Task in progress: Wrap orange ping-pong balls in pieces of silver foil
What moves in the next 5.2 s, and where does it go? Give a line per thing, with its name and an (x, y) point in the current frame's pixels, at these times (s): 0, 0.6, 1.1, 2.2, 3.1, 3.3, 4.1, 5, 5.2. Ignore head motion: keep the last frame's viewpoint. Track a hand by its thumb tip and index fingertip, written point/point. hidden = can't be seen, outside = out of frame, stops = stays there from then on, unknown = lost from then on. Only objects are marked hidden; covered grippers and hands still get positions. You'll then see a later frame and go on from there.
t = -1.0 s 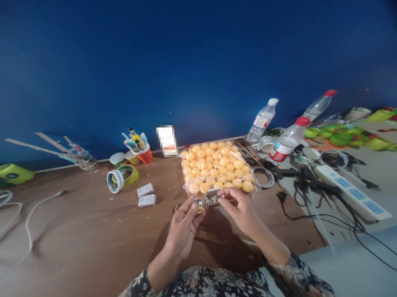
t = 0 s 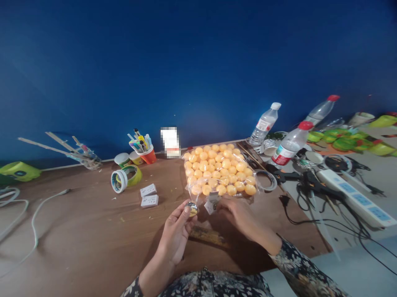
orange ball with silver covering: (192, 210) (197, 211) (206, 216) (204, 213) (187, 224) (184, 224) (205, 220) (207, 214) (207, 214)
small open white cardboard box: (212, 203) (215, 208) (213, 206) (228, 198) (171, 179) (163, 186) (166, 182) stops
left hand: (190, 208)/(190, 202) (196, 209)/(196, 203) (205, 214)/(206, 205) (203, 211)/(206, 205) (184, 223)/(186, 214) (180, 223)/(183, 214) (203, 218)/(204, 209) (203, 211)/(207, 209) (203, 211)/(208, 210)
right hand: (220, 210)/(218, 213) (225, 216)/(219, 217) (218, 214)/(213, 208) (235, 196)/(238, 197) (179, 190)/(175, 191) (173, 188)/(165, 185) (247, 205)/(243, 210) (218, 213)/(216, 215) (218, 214)/(213, 214)

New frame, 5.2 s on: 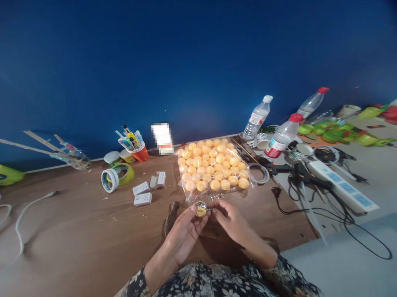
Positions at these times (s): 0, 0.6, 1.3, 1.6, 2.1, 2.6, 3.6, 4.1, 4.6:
left hand: (197, 207)/(201, 206) (199, 207)/(198, 197) (201, 207)/(200, 196) (202, 207)/(201, 196) (202, 209)/(201, 196) (202, 209)/(201, 197) (203, 208)/(200, 196) (204, 208)/(201, 195) (208, 210)/(205, 198)
right hand: (212, 209)/(207, 209) (211, 208)/(211, 210) (209, 211)/(210, 213) (208, 212)/(210, 214) (207, 212)/(209, 215) (208, 211)/(209, 215) (207, 213)/(209, 219) (206, 212)/(208, 215) (208, 214)/(211, 220)

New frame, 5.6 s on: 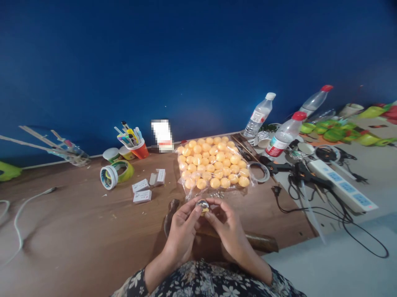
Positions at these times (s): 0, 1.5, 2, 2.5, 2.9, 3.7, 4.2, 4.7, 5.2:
left hand: (201, 207)/(201, 198) (194, 203)/(194, 205) (194, 204)/(195, 204) (199, 204)/(198, 199) (202, 206)/(201, 200) (203, 207)/(201, 200) stops
right hand: (206, 213)/(205, 202) (218, 198)/(213, 192) (223, 203)/(219, 207) (217, 202)/(217, 203) (210, 210)/(211, 211) (209, 210)/(210, 214) (208, 211)/(211, 215) stops

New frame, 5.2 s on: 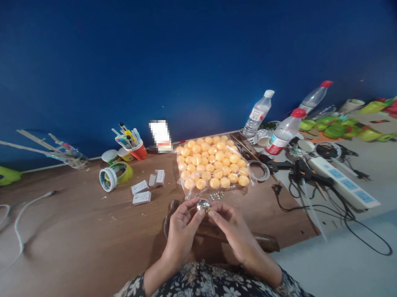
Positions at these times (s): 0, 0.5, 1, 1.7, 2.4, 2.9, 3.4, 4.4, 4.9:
orange ball with silver covering: (203, 206) (205, 208) (205, 209) (206, 212) (204, 210) (203, 211) (193, 208) (197, 209) (200, 208)
left hand: (204, 210)/(200, 199) (207, 212)/(201, 201) (207, 213)/(203, 202) (204, 207)/(205, 204) (199, 204)/(203, 207) (200, 207)/(204, 205) (188, 204)/(191, 200) (193, 205)/(196, 197) (197, 203)/(198, 199)
right hand: (208, 211)/(212, 217) (209, 213)/(212, 219) (208, 212)/(213, 215) (205, 218)/(201, 205) (203, 219)/(205, 205) (202, 216)/(200, 207) (224, 198)/(222, 203) (221, 204)/(217, 205) (214, 208)/(213, 208)

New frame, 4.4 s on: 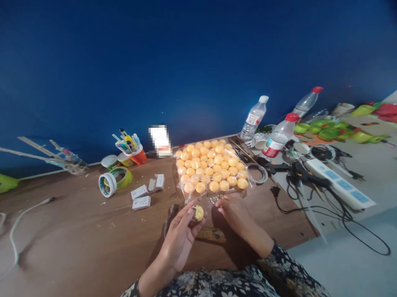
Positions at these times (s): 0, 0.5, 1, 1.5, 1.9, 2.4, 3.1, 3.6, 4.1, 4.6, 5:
orange ball with silver covering: (198, 213) (201, 211) (202, 214) (203, 214) (202, 214) (202, 216) (202, 214) (205, 213) (206, 211) stops
left hand: (193, 209)/(196, 201) (198, 207)/(198, 203) (199, 209)/(199, 205) (199, 210)/(198, 205) (199, 209)/(199, 205) (197, 211)/(198, 208) (197, 209)/(198, 206) (203, 211)/(201, 204) (207, 211)/(203, 203) stops
right hand: (222, 208)/(217, 209) (214, 211)/(213, 211) (212, 211)/(212, 211) (214, 208)/(214, 210) (213, 209)/(212, 210) (211, 210)/(210, 210) (214, 211)/(216, 212) (215, 212)/(215, 216) (213, 214)/(215, 220) stops

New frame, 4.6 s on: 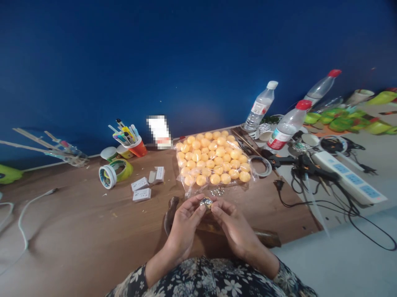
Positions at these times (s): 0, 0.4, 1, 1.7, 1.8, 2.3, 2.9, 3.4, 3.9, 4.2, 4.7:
right hand: (212, 207)/(212, 212) (212, 207)/(212, 215) (212, 208)/(213, 217) (211, 211)/(214, 218) (211, 210)/(214, 218) (213, 208)/(216, 218) (213, 207)/(216, 218) (212, 208)/(215, 218) (212, 208)/(217, 220) (212, 209)/(217, 220) (208, 207)/(215, 210)

